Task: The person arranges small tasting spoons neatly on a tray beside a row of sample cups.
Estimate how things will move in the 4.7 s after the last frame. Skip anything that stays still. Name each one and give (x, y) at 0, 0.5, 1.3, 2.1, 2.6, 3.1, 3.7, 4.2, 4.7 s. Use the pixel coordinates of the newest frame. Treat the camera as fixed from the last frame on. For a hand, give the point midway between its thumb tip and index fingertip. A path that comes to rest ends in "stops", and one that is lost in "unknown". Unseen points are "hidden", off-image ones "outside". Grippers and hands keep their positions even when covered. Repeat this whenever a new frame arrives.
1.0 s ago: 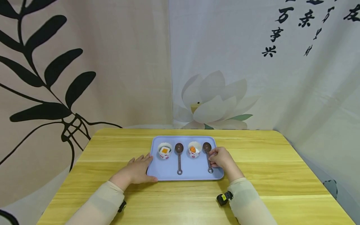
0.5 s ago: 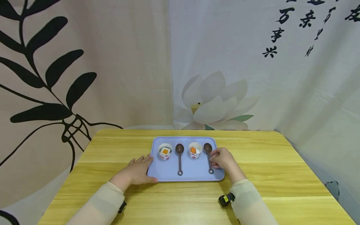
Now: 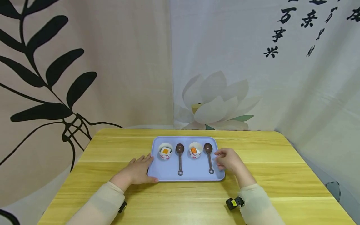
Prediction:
right hand: (212, 157) (215, 158) (219, 157) (228, 155) (233, 152) (239, 150) (244, 143) (245, 138) (242, 135)

